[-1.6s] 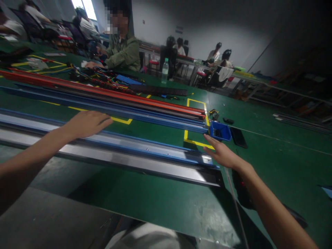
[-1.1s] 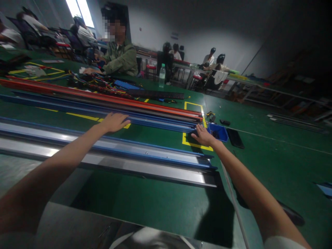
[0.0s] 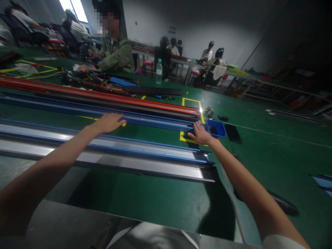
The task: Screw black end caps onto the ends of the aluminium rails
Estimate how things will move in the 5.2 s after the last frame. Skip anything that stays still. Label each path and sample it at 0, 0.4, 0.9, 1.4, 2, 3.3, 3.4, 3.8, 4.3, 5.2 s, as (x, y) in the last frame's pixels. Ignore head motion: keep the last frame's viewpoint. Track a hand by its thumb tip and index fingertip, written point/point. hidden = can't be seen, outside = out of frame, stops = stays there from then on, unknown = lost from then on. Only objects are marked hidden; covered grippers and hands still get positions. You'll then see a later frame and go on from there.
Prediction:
blue aluminium rail: (104, 113) (104, 114) (105, 116) (104, 117) (103, 117) (104, 118) (104, 118) (105, 119) (106, 120) (105, 125)
left hand: (125, 121)/(123, 116) (123, 124)/(122, 117) (122, 125)/(121, 118) (122, 125)/(121, 119) (121, 126)/(120, 120) (121, 126)/(119, 121) (120, 126)/(119, 121) (120, 125)/(119, 122) (116, 124)/(118, 124) unknown
right hand: (187, 133)/(193, 124) (187, 135)/(193, 125) (187, 137)/(193, 127) (187, 139)/(193, 128) (188, 140)/(194, 129) (188, 140)/(194, 130) stops

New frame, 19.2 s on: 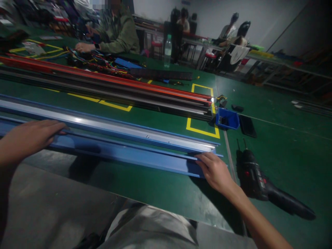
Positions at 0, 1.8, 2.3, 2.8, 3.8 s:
blue rail with silver channel: (110, 128) (115, 127) (115, 122) (115, 118) (115, 114)
blue aluminium rail: (106, 150) (119, 151) stops
right hand: (198, 160)/(194, 158) (193, 150)/(195, 133) (192, 143)/(195, 128) (191, 140)/(195, 125) unknown

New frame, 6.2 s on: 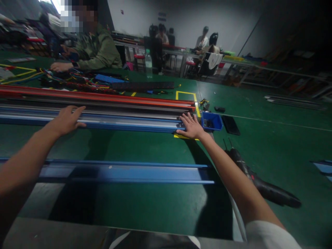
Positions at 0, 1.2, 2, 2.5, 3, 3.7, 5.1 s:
blue rail with silver channel: (99, 122) (106, 122) stops
blue aluminium rail: (106, 172) (106, 167) (89, 153) (82, 152) (84, 152) (86, 155) (89, 157)
left hand: (86, 120)/(83, 107) (167, 184)/(168, 160) (139, 163)/(142, 144) (152, 162)/(156, 141) (163, 160)/(164, 145) (162, 165)/(164, 149) (162, 166)/(164, 151)
right hand: (176, 131)/(180, 117) (221, 127)/(219, 123) (206, 122)/(210, 119) (209, 121)/(213, 119) (213, 118)/(215, 116) (184, 146)/(187, 145) (185, 161)/(185, 153)

